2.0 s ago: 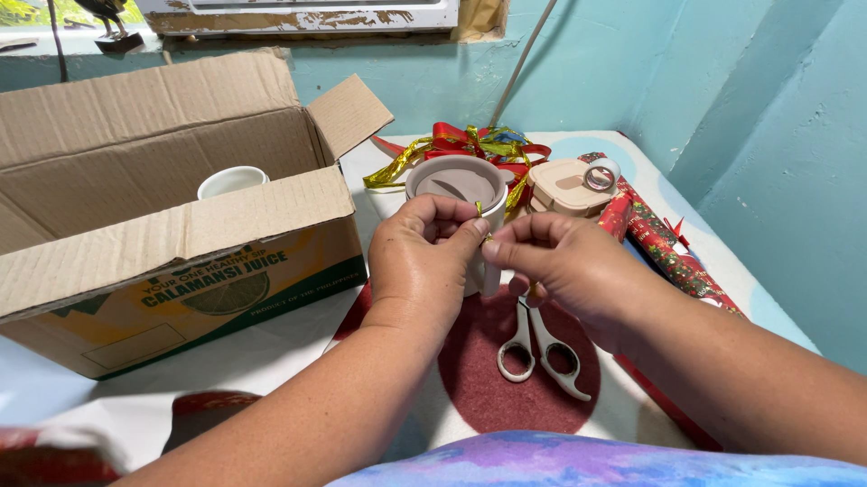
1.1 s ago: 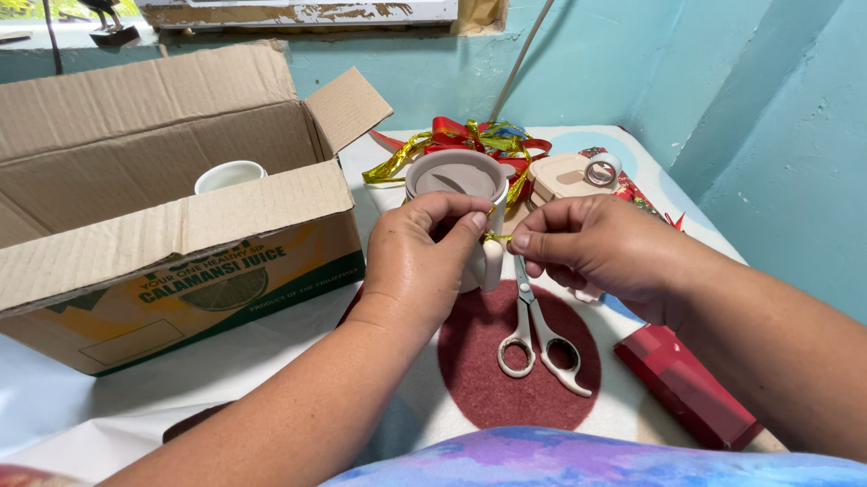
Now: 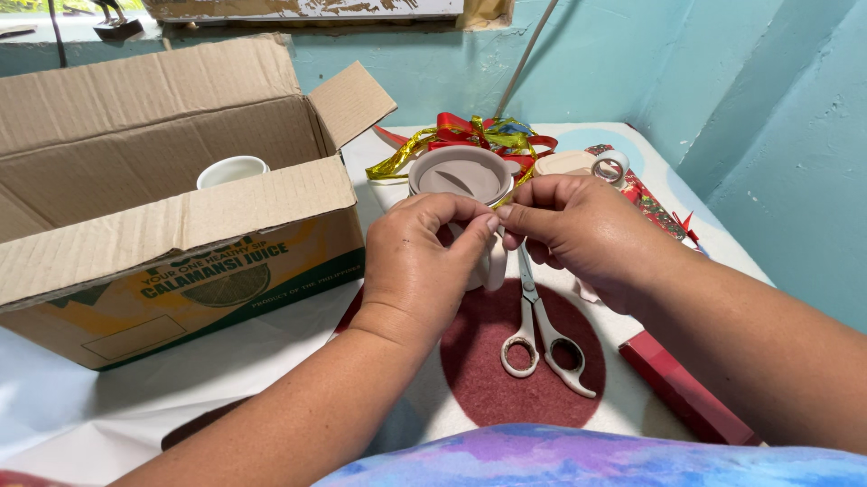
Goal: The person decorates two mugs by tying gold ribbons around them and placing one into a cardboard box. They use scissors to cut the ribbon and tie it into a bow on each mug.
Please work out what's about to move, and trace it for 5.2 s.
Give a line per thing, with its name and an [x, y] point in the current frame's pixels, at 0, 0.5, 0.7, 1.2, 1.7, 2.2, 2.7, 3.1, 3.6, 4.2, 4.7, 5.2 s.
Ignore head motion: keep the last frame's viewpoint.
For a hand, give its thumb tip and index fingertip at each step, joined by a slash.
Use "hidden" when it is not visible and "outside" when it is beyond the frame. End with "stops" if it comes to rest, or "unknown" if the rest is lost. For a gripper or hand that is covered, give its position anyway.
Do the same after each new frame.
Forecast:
gold ribbon strand: [497, 208] [491, 226] [491, 227] [485, 227] [486, 228] [483, 224] [485, 227] [484, 226] [503, 205] [505, 204] [505, 200] [479, 206]
left hand: [493, 221]/[483, 217] [464, 220]/[472, 214] [476, 216]/[451, 253] [459, 231]/[452, 241] [467, 235]/[462, 250] [457, 227]/[460, 243] [470, 261]/[463, 268] [462, 231]/[471, 235] [496, 221]/[501, 213] [497, 220]/[494, 200] [494, 215]/[485, 187] [476, 213]/[464, 207]
right hand: [501, 213]/[503, 229] [507, 214]/[504, 228] [507, 212]/[507, 228] [509, 219]/[506, 231] [507, 216]/[503, 222] [507, 208]/[521, 200] [510, 216]/[524, 214] [513, 216]/[513, 222] [520, 201]/[520, 215] [518, 192]/[520, 209] [491, 189]/[501, 199] [493, 227]/[480, 214]

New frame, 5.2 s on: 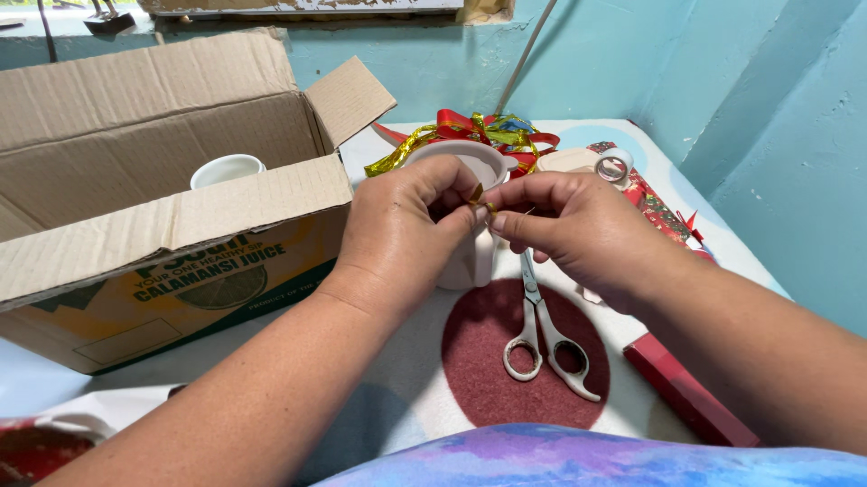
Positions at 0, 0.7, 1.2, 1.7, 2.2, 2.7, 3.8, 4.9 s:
gold ribbon strand: [484, 204] [490, 226] [483, 214] [478, 211] [477, 222] [479, 225] [488, 220] [488, 211]
left hand: [480, 211]/[469, 205] [479, 230]/[475, 218] [478, 223]/[471, 215] [478, 215]/[467, 221] [478, 228]/[470, 232] [474, 223]/[462, 234] [487, 224]/[472, 221] [477, 196]/[470, 218]
right hand: [497, 225]/[484, 212] [492, 226]/[483, 214] [490, 225]/[494, 222] [492, 232]/[497, 222] [496, 230]/[499, 222] [495, 230]/[500, 222] [499, 223]/[494, 224] [512, 216]/[516, 215]

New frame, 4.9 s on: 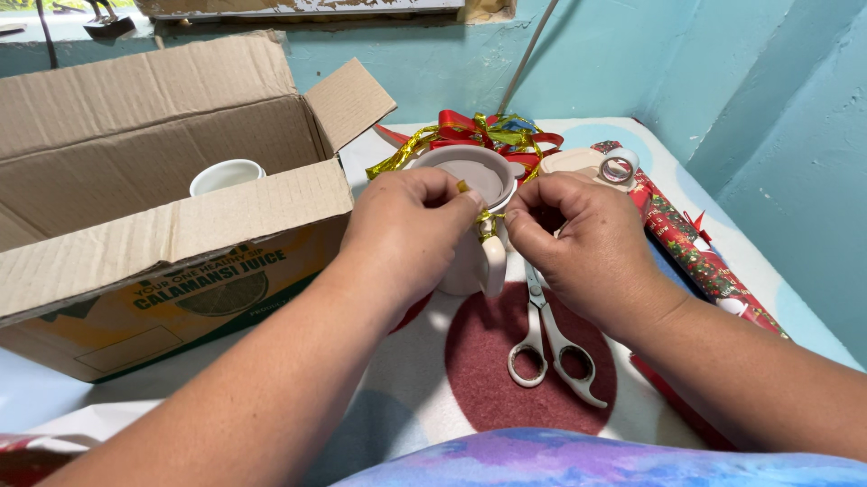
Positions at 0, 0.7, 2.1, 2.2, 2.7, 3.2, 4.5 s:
gold ribbon strand: [488, 216] [482, 232] [507, 226] [493, 228] [489, 230] [489, 231] [495, 224]
left hand: [476, 201]/[470, 223] [436, 218]/[435, 236] [479, 222]/[481, 206] [478, 226]/[465, 196] [472, 232]/[476, 219] [480, 226]/[484, 210] [486, 219]/[482, 212]
right hand: [512, 221]/[516, 220] [522, 237]/[528, 242] [478, 226]/[478, 201] [495, 204]/[488, 188] [500, 206]/[486, 187] [489, 232]/[475, 192] [510, 227]/[505, 216]

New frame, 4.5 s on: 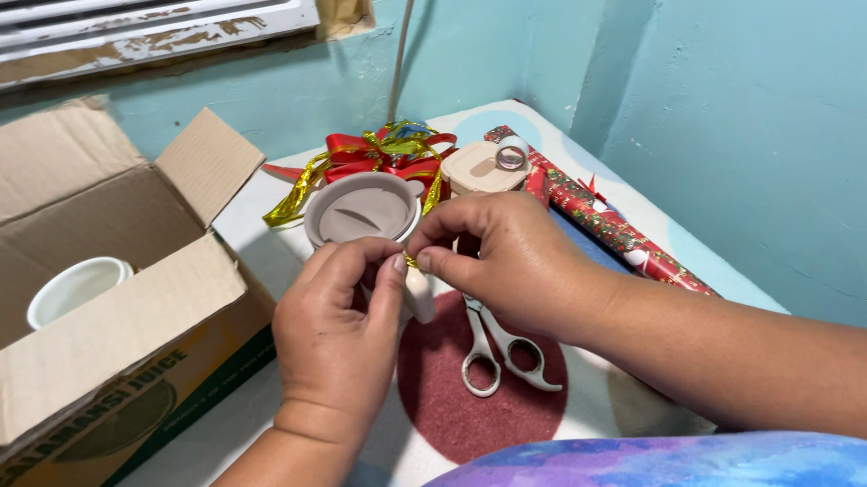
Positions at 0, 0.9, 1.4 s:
gold ribbon strand: [410, 261] [400, 253] [389, 256]
left hand: [400, 260]/[393, 253] [395, 261]/[388, 253] [380, 268]/[373, 259]
right hand: [427, 259]/[419, 248] [417, 266]/[412, 254] [409, 270]/[408, 252]

